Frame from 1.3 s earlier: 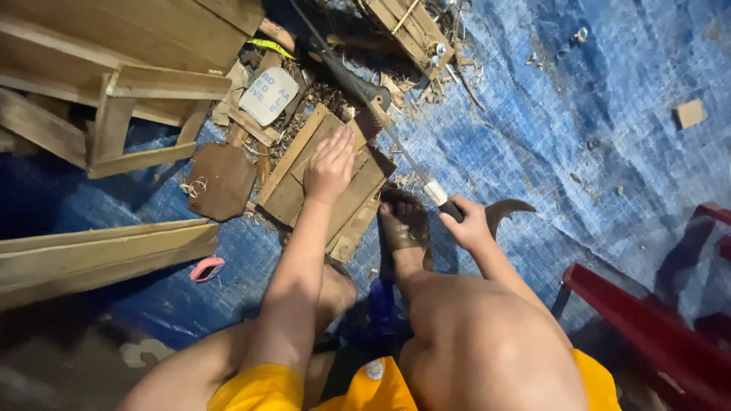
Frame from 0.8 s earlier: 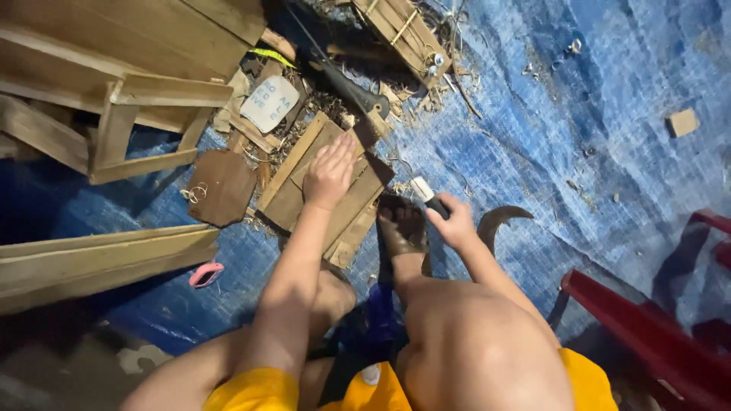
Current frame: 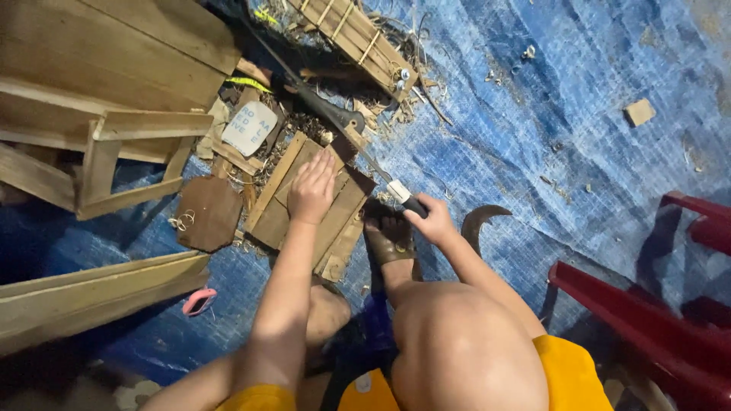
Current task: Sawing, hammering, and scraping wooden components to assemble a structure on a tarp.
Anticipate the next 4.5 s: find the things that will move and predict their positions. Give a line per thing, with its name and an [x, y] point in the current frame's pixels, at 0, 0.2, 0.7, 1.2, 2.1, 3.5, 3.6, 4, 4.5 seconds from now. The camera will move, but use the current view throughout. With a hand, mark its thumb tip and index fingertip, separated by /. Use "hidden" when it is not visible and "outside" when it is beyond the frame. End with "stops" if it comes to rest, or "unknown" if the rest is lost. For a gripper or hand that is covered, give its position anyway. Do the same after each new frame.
hand saw with black and white handle: [380, 174] [381, 172] [374, 168] [381, 168] [394, 184] [377, 167] stops
right hand: [403, 211]/[409, 206] [403, 209]/[408, 204] [397, 205]/[402, 197] [402, 206]/[406, 199] [416, 222]/[421, 215] [397, 202]/[401, 196] stops

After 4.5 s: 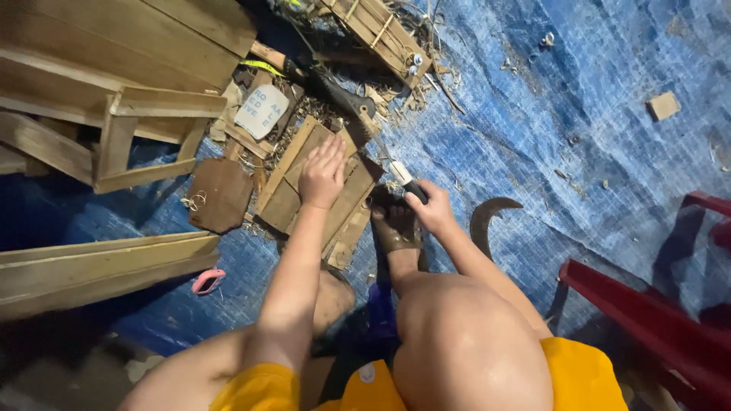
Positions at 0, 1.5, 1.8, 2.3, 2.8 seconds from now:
hand saw with black and white handle: [386, 155] [389, 140] [396, 149] [412, 164] [411, 164]
right hand: [406, 193]/[410, 189] [414, 177]/[419, 175] [417, 181]/[421, 179] [435, 197]/[438, 193] [436, 201]/[439, 194]

